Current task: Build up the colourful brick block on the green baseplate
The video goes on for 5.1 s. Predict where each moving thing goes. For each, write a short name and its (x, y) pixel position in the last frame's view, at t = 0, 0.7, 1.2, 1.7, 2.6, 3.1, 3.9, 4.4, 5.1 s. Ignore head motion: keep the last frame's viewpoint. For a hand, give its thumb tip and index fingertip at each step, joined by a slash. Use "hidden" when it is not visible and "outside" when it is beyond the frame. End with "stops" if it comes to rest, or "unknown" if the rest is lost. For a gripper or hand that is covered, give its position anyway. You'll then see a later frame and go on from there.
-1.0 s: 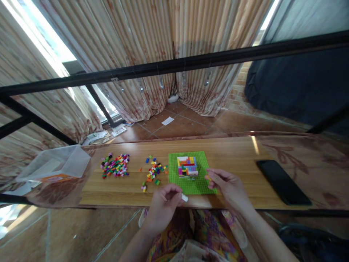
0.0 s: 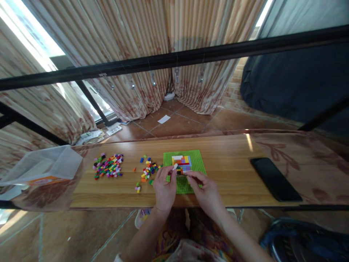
small yellow and white brick piece: (191, 184) (191, 184) (191, 184) (191, 184) (190, 183) (188, 187) (177, 202) hidden hidden
left hand: (176, 171)/(176, 170) (176, 167)/(177, 166) (176, 169)/(178, 167) (174, 165)/(174, 163) (172, 184)/(173, 182) (186, 190)/(186, 186) (178, 201)/(179, 199) (142, 183)/(147, 178) (141, 162)/(142, 162)
right hand: (189, 179)/(184, 175) (183, 162)/(178, 162) (178, 160)/(176, 164) (178, 160)/(176, 165) (192, 186)/(192, 183) (190, 189)/(187, 186) (183, 202)/(177, 202) (159, 183)/(156, 186) (163, 187)/(159, 187)

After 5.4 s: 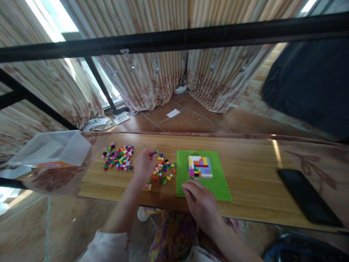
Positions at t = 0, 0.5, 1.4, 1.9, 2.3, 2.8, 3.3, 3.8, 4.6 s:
blue brick: (155, 153) (202, 175) (195, 161) stops
left hand: (157, 155)/(157, 157) (205, 178)/(203, 179) (189, 164)/(189, 160) (192, 159)/(189, 158) (193, 160)/(190, 157) (172, 158)/(170, 156) (138, 166)/(141, 164) stops
right hand: (185, 188)/(179, 189) (204, 180)/(199, 176) (197, 164)/(197, 166) (197, 164)/(195, 167) (197, 164)/(195, 170) (211, 178)/(205, 176) (184, 194)/(178, 194) (166, 183)/(164, 182) (156, 178)/(155, 179)

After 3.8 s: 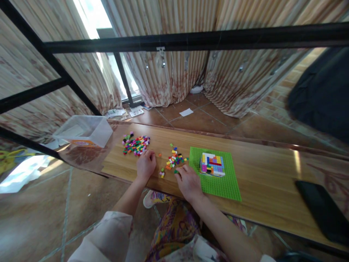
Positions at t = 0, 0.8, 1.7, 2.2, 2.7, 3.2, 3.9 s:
small orange brick: hidden hidden (214, 166) (210, 157) stops
right hand: (177, 174)/(176, 173) (169, 168)/(168, 169) (218, 167)/(214, 165) (213, 157)/(208, 159) (213, 157)/(208, 160) (214, 160)/(206, 159) (224, 172)/(217, 166)

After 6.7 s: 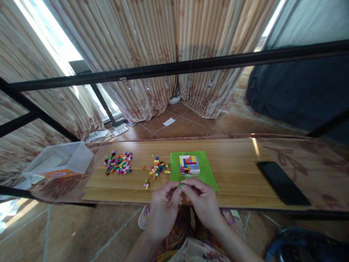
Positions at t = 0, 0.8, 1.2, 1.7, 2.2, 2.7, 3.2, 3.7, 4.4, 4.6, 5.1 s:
small lime green brick: (180, 186) (172, 182) (161, 185) (161, 185) (192, 163) (190, 159) (190, 159) (191, 159) hidden hidden hidden
left hand: (185, 190)/(185, 188) (178, 186)/(176, 185) (163, 185)/(165, 182) (162, 186)/(162, 182) (181, 182)/(179, 178) (178, 188)/(177, 185) (178, 189)/(176, 186) (178, 189)/(177, 187) (178, 190)/(178, 187) (173, 190)/(174, 187) (148, 188)/(148, 185)
right hand: (182, 187)/(180, 186) (193, 158)/(193, 161) (167, 179)/(165, 182) (165, 186)/(161, 183) (192, 166)/(190, 165) (190, 159)/(188, 158) (191, 158)/(190, 156) (191, 157)/(191, 156) (190, 157)/(191, 157) (190, 157)/(191, 158) (169, 176)/(165, 178)

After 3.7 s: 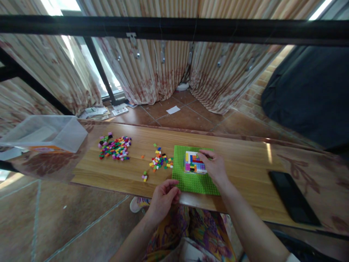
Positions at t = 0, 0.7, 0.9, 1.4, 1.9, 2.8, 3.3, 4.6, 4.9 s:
yellow brick: (170, 166) (170, 166) (170, 166) hidden hidden (205, 172) (188, 185) hidden (189, 161)
small green, pink and yellow brick stack: (145, 176) (145, 176) (145, 176) (144, 177) hidden hidden (150, 170) stops
left hand: (180, 188)/(179, 184) (180, 189)/(180, 184) (175, 189)/(176, 184) (146, 181)/(146, 177) (150, 174)/(150, 170) (160, 173)/(158, 169) (190, 186)/(187, 185) (183, 171)/(190, 162) (186, 174)/(191, 163)
right hand: (198, 154)/(198, 152) (197, 154)/(197, 153) (198, 154)/(197, 154) (171, 171)/(166, 172) (171, 167)/(166, 168) (206, 174)/(204, 173) (190, 189)/(186, 190) (188, 165)/(184, 167) (192, 165)/(188, 164)

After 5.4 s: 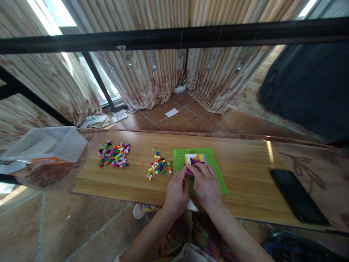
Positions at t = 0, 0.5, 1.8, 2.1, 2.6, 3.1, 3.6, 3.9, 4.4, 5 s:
left hand: (188, 180)/(190, 165) (190, 184)/(190, 166) (142, 171)/(145, 168) stops
right hand: (195, 173)/(188, 165) (196, 176)/(187, 167) (194, 179)/(186, 176) (199, 166)/(192, 163) (195, 165)/(190, 156) (194, 162)/(193, 156) (192, 162)/(191, 160) (193, 160)/(191, 159) (170, 192)/(164, 192) (164, 174)/(162, 177)

